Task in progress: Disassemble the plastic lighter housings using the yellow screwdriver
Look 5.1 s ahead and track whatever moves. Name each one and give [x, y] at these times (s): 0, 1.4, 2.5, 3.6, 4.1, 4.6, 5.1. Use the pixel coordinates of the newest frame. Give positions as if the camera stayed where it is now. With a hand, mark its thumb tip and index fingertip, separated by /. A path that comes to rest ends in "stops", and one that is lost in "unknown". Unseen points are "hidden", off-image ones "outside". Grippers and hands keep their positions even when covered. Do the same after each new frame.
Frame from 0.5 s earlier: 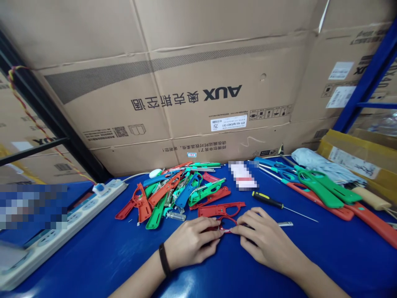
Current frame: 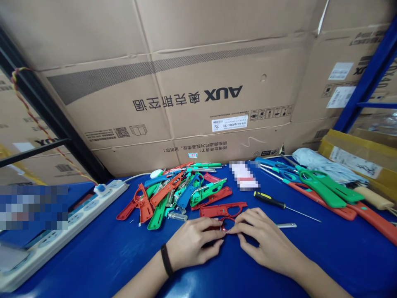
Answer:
left hand: [221, 242]/[228, 237] [226, 237]/[228, 229] [227, 237]/[227, 228] [227, 238]/[228, 228] [226, 240]/[228, 227] [223, 241]/[230, 229] [216, 235]/[221, 237]
right hand: [242, 234]/[229, 235] [235, 237]/[230, 241] stops

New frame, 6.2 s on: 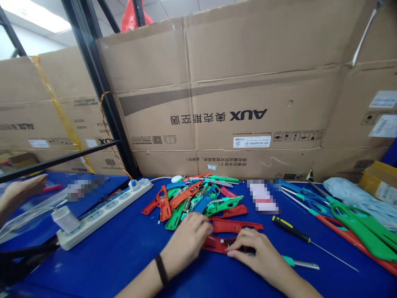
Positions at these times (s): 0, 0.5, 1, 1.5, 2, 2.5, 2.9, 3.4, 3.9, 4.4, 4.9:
clear lighter fuel tank: [194, 219] [197, 218] [218, 231] [219, 236] [219, 236] [219, 237] [220, 238] [220, 239] [221, 239] [221, 239] [216, 240]
left hand: [210, 232]/[212, 232] [198, 219]/[199, 219] [217, 235]/[216, 232] [218, 232]/[219, 232] [218, 232]/[219, 233] [218, 233]/[219, 233] [219, 235]/[220, 233] [219, 235]/[221, 234] [220, 236]/[221, 235] [220, 238]/[222, 236] [218, 245]/[223, 239]
right hand: [229, 250]/[229, 253] [230, 248]/[226, 248] [231, 242]/[228, 242] [232, 241]/[231, 247] [233, 240]/[231, 245] [233, 241]/[232, 247] [233, 241]/[232, 247] [232, 241]/[232, 247] [232, 242]/[232, 248] [233, 242]/[232, 248] [231, 245]/[229, 247]

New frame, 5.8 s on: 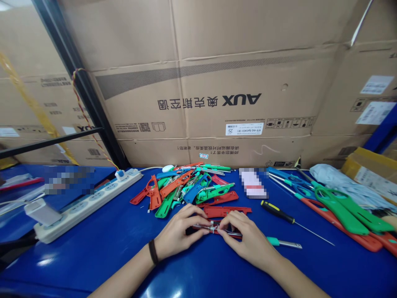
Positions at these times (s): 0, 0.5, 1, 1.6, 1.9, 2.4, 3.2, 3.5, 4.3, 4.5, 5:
open red lighter body with metal nozzle: [221, 231] [221, 229] [220, 230] [218, 231] [219, 230] [227, 229] [230, 231] [230, 231] stops
left hand: [206, 232]/[212, 227] [200, 235]/[209, 229] [209, 238]/[219, 226] [216, 240]/[220, 233] [212, 243]/[220, 229] [220, 242]/[229, 229] [223, 234]/[230, 232] [223, 235]/[229, 232] [221, 234]/[228, 234] [222, 235]/[228, 234] [220, 236]/[233, 235]
right hand: [223, 229]/[223, 233] [226, 222]/[221, 221] [225, 226]/[217, 224] [225, 236]/[214, 226] [230, 233]/[214, 223] [240, 223]/[235, 228] [236, 234]/[235, 233] [237, 234]/[235, 234] [238, 235]/[235, 234] [238, 235]/[235, 235] [234, 233]/[234, 238]

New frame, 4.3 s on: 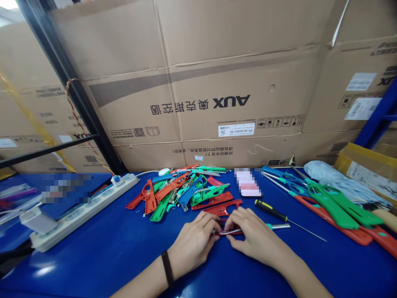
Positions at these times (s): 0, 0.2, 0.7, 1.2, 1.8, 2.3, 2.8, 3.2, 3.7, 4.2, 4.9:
left hand: [216, 235]/[221, 234] [216, 235]/[221, 235] [214, 237]/[226, 236] [213, 235]/[225, 233] [215, 236]/[224, 236] [195, 254]/[207, 228] [199, 264]/[210, 230] [192, 247]/[202, 221] [186, 215]/[213, 212] [195, 204]/[201, 200] [169, 204]/[169, 204]
right hand: [232, 235]/[229, 234] [232, 235]/[229, 235] [228, 234]/[228, 239] [226, 231]/[226, 235] [227, 233]/[226, 234] [227, 232]/[227, 235] [228, 231]/[228, 236] [230, 230]/[228, 234] [240, 205]/[236, 205] [242, 208]/[235, 206] [239, 211]/[235, 211]

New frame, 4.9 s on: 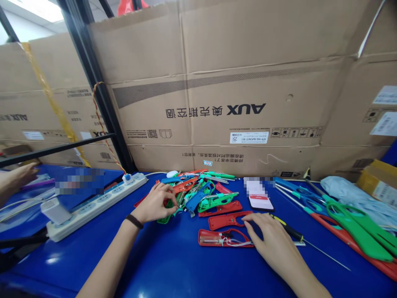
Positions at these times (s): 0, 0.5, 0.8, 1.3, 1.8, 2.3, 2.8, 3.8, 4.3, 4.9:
small green lighter trigger: hidden hidden [222, 224] [233, 221] [237, 230] [235, 232] stops
left hand: [176, 207]/[176, 207] [188, 202]/[186, 205] [224, 212]/[225, 214] [231, 217]/[237, 216] [227, 252]/[227, 233] [224, 252]/[231, 240] [223, 248]/[230, 242] [223, 246]/[228, 243] [223, 246]/[229, 244] [224, 244]/[228, 247]
right hand: [248, 223]/[243, 222] [243, 223]/[238, 223] [236, 231]/[230, 221] [241, 226]/[235, 224] [247, 232]/[240, 235] [244, 234]/[238, 236] [242, 235]/[237, 238] stops

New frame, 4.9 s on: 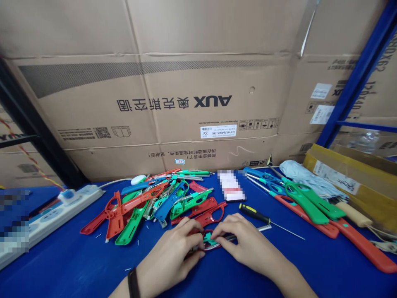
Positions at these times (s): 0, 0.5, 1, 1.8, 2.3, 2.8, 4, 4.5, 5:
left hand: [200, 252]/[204, 255] [200, 252]/[203, 254] [200, 254]/[205, 253] [193, 259]/[209, 252] [188, 258]/[201, 256] [190, 256]/[202, 257] [189, 252]/[198, 247] [190, 254]/[199, 247] [189, 254]/[201, 242]
right hand: [219, 239]/[212, 242] [219, 240]/[210, 245] [219, 241]/[210, 247] [217, 243]/[210, 247] [217, 244]/[209, 248] [215, 246]/[206, 250] [219, 239]/[218, 247] [217, 241]/[216, 249] [214, 243]/[213, 249]

